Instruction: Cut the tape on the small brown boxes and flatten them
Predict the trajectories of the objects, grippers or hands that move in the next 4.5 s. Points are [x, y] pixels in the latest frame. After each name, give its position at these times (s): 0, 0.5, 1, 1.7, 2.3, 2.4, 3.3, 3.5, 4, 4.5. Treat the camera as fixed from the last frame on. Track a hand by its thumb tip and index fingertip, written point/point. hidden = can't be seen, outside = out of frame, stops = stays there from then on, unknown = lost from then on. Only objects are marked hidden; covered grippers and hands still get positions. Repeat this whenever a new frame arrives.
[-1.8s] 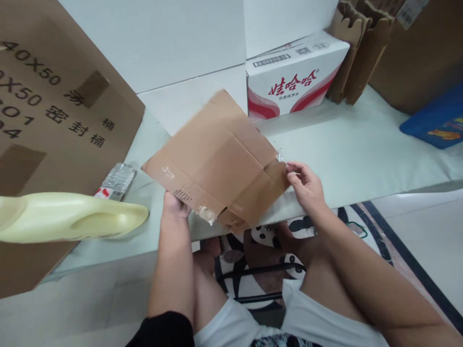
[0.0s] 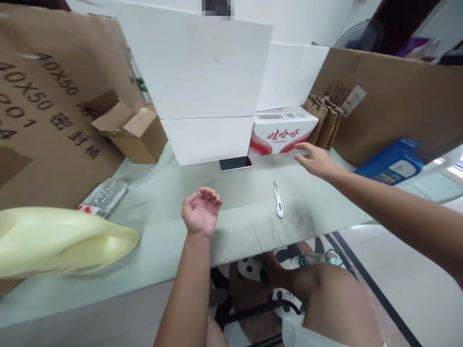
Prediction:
small brown cardboard box: [134, 135] [134, 135] [146, 159] [236, 219] [254, 218] [254, 217] [257, 195] [260, 196] stops
white utility knife: [278, 200] [278, 200] [278, 200] [278, 200] [278, 200] [278, 200] [278, 200] [278, 200] [287, 191] [322, 210]
left hand: [196, 192]/[207, 193] [152, 204]/[166, 205] [126, 219]/[141, 219] [180, 195]/[199, 191] [228, 189]/[234, 183] [229, 189]/[236, 185] [239, 198]/[234, 192] [256, 204]/[258, 194] stops
right hand: [295, 158]/[292, 149] [146, 167]/[136, 162] [160, 172]/[151, 169] [273, 229]/[261, 220] [283, 231]/[268, 224] [291, 226]/[275, 209] [280, 219]/[272, 210] [289, 208]/[277, 203] [289, 202]/[286, 189] [316, 211]/[324, 216]

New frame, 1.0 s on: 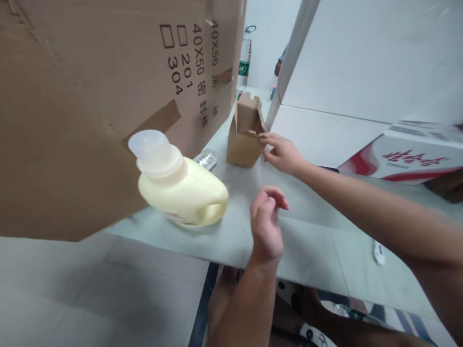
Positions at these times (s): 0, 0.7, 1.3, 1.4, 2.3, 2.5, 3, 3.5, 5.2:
small brown cardboard box: [246, 135] [360, 241] [373, 248] [372, 246] [385, 221] stops
white utility knife: [378, 251] [378, 251] [378, 251] [378, 251] [378, 251] [378, 251] [412, 230] outside outside
left hand: [275, 195]/[285, 201] [333, 191]/[333, 191] [348, 200]/[353, 194] [347, 199]/[353, 197] [352, 213]/[335, 202] [393, 234]/[389, 221] [386, 230]/[389, 224] [388, 232]/[389, 224] [384, 232]/[387, 225]
right hand: [264, 153]/[254, 146] [421, 280]/[397, 258] [445, 293]/[406, 268] [462, 293]/[417, 251] [434, 271]/[411, 251] [452, 263]/[412, 243] [411, 245]/[405, 226] outside outside

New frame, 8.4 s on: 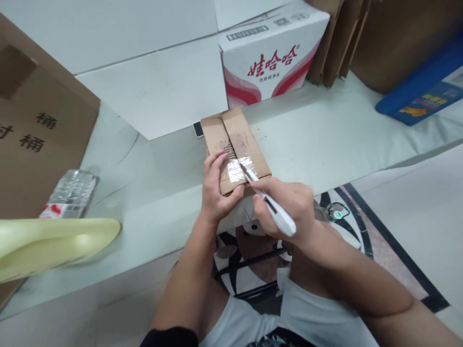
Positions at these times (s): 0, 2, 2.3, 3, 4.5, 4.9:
small brown cardboard box: [235, 151] [212, 152] [219, 156] [223, 167] [225, 172] [258, 221]
white utility knife: [269, 200] [277, 162] stops
left hand: [245, 187]/[231, 156] [190, 174]/[191, 172] [203, 178]/[204, 170] [194, 191]/[194, 180] [173, 169]/[176, 169] [205, 182]/[203, 183]
right hand: [262, 194]/[254, 193] [272, 177]/[259, 166] [254, 179]/[252, 151] [265, 177]/[271, 165] [284, 158]/[281, 154] unknown

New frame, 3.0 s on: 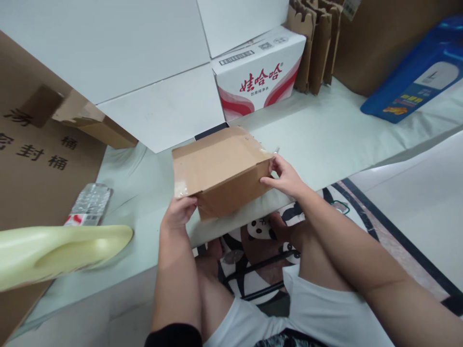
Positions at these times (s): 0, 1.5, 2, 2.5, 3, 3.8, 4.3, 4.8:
small brown cardboard box: [221, 172] [223, 177] [255, 219] [254, 220] [211, 167] outside [336, 46] [336, 46]
left hand: [196, 195]/[196, 185] [177, 176]/[180, 176] [205, 186]/[204, 187] [210, 188]/[209, 187] [151, 178]/[164, 177] [162, 177]/[171, 174] [169, 170]/[179, 168] [127, 198]/[136, 211]
right hand: [259, 178]/[265, 168] [274, 160]/[272, 157] unknown

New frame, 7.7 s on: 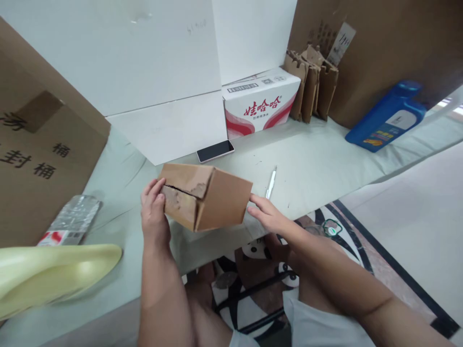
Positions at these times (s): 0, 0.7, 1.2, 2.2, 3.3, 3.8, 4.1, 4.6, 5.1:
small brown cardboard box: [206, 197] [234, 192] [239, 198] [238, 196] [240, 195] [240, 195] [239, 194] [234, 190] [228, 198]
white utility knife: [271, 184] [271, 184] [271, 184] [303, 221] hidden hidden hidden [277, 185] [260, 193]
left hand: [162, 193]/[164, 182] [206, 193]/[201, 191] [226, 198]/[232, 198] [226, 196]/[231, 196] [227, 197]/[232, 196] [227, 196]/[232, 196] [226, 194]/[231, 195] [228, 196]/[234, 191] [222, 194]/[218, 203]
right hand: [248, 205]/[235, 197] [260, 203]/[249, 194] [274, 191]/[263, 195] [297, 224]/[293, 226] unknown

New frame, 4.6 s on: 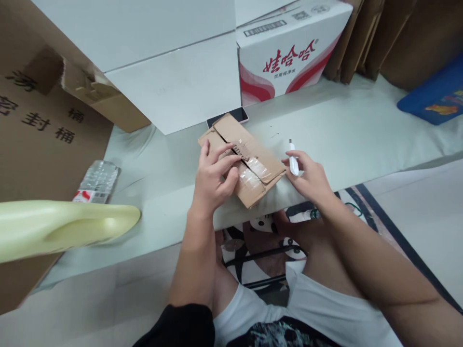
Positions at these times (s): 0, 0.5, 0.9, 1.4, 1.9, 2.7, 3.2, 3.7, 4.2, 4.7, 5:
small brown cardboard box: [242, 161] [234, 170] [234, 167] [230, 163] [234, 166] [239, 155] [229, 178] [220, 154] [278, 109] outside outside
white utility knife: [293, 159] [273, 165] [279, 163] [275, 154] stops
left hand: [235, 167]/[242, 163] [228, 165]/[224, 175] [225, 166]/[216, 175] [193, 171]/[194, 156] [189, 158]/[197, 157] [204, 160]/[209, 148] [192, 165]/[186, 165] [159, 155]/[172, 147] [141, 164]/[155, 158] [156, 152]/[174, 153] [171, 146]/[192, 148]
right hand: [282, 168]/[284, 155] [264, 200]/[266, 162] [267, 188]/[274, 158] [291, 170]/[281, 150] [264, 188]/[258, 160] [294, 147]/[286, 158] [292, 156]/[283, 155] [297, 150]/[292, 141] [353, 140]/[331, 153] outside [457, 9]/[458, 21]

